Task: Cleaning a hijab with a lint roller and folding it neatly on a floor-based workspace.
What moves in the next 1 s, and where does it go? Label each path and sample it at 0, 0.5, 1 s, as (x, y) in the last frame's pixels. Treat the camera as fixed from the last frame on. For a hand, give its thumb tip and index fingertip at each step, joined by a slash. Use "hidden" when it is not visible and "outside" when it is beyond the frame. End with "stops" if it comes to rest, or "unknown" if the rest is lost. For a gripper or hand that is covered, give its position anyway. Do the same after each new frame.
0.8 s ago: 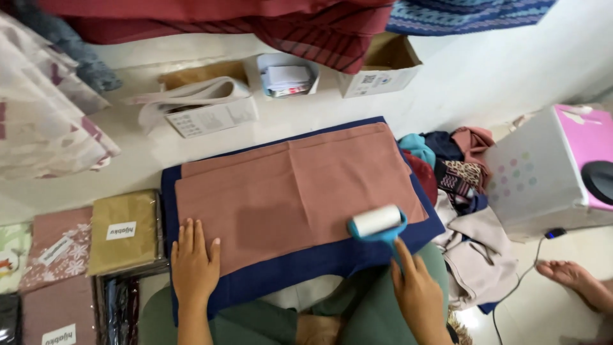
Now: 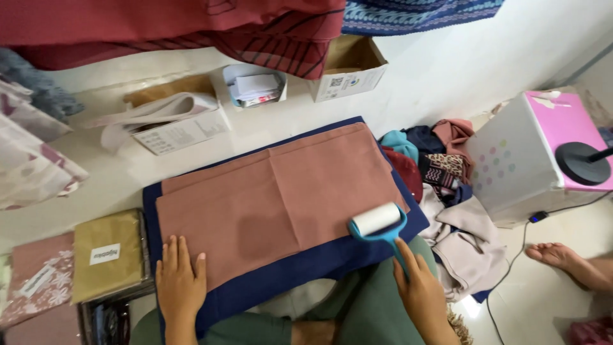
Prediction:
blue-handled lint roller: (378, 224) (352, 133) (394, 207)
right hand: (395, 261)/(398, 236) (362, 158)/(366, 141) (409, 244)/(416, 223)

